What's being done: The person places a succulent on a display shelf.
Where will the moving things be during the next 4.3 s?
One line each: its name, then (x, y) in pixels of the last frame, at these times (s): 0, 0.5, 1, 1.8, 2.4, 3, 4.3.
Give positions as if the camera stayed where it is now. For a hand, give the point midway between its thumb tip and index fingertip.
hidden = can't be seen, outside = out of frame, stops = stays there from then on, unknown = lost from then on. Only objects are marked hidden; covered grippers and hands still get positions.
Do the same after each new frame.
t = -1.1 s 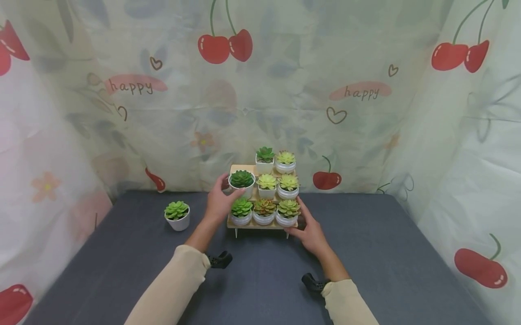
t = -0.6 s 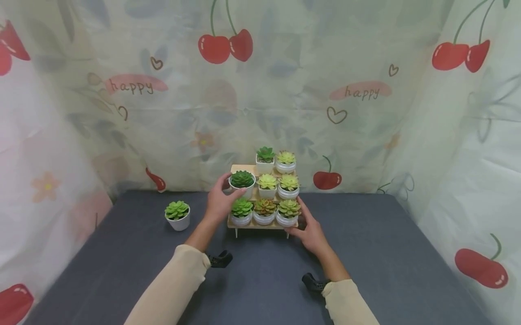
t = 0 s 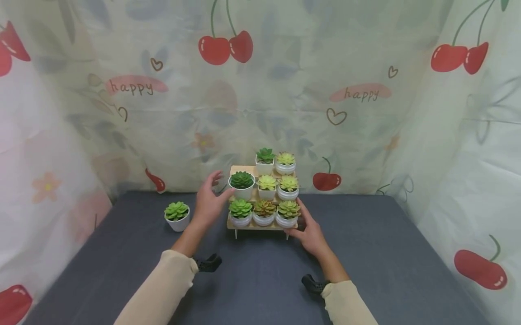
light green succulent in a round white pot: (177, 217) (177, 217) (177, 217) (178, 215) (185, 203) (203, 169) (230, 159)
left hand: (230, 178) (209, 188) (189, 202) (179, 210) (186, 197) (205, 167) (229, 159)

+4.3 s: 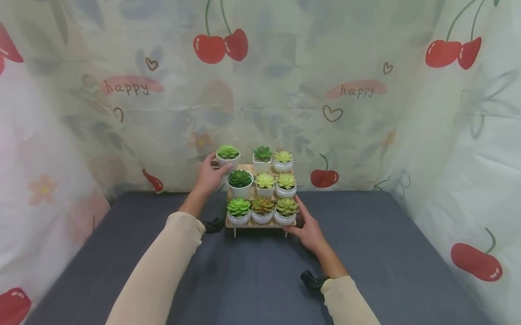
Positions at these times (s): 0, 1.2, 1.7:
light green succulent in a round white pot: (228, 158) (239, 157) (239, 157)
left hand: (227, 158) (234, 164) (229, 169)

